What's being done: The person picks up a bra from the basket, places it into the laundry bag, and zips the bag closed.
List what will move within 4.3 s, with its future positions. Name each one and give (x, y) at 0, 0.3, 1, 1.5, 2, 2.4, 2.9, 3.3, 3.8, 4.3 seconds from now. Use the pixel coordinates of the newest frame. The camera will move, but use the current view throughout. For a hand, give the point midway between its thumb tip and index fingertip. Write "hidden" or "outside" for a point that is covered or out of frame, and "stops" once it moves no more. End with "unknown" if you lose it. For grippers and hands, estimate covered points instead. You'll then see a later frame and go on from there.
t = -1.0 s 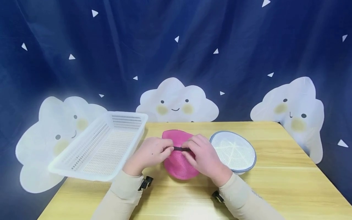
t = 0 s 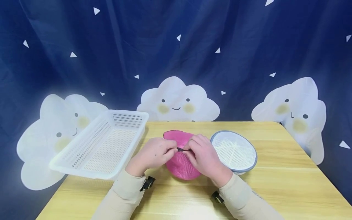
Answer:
left hand: (172, 152) (170, 151) (173, 153) (173, 154) (171, 153) (169, 151) (165, 149) (163, 148) (167, 141) (161, 141)
right hand: (183, 151) (185, 150) (183, 150) (181, 152) (183, 151) (185, 151) (187, 150) (183, 156) (177, 163) (173, 168)

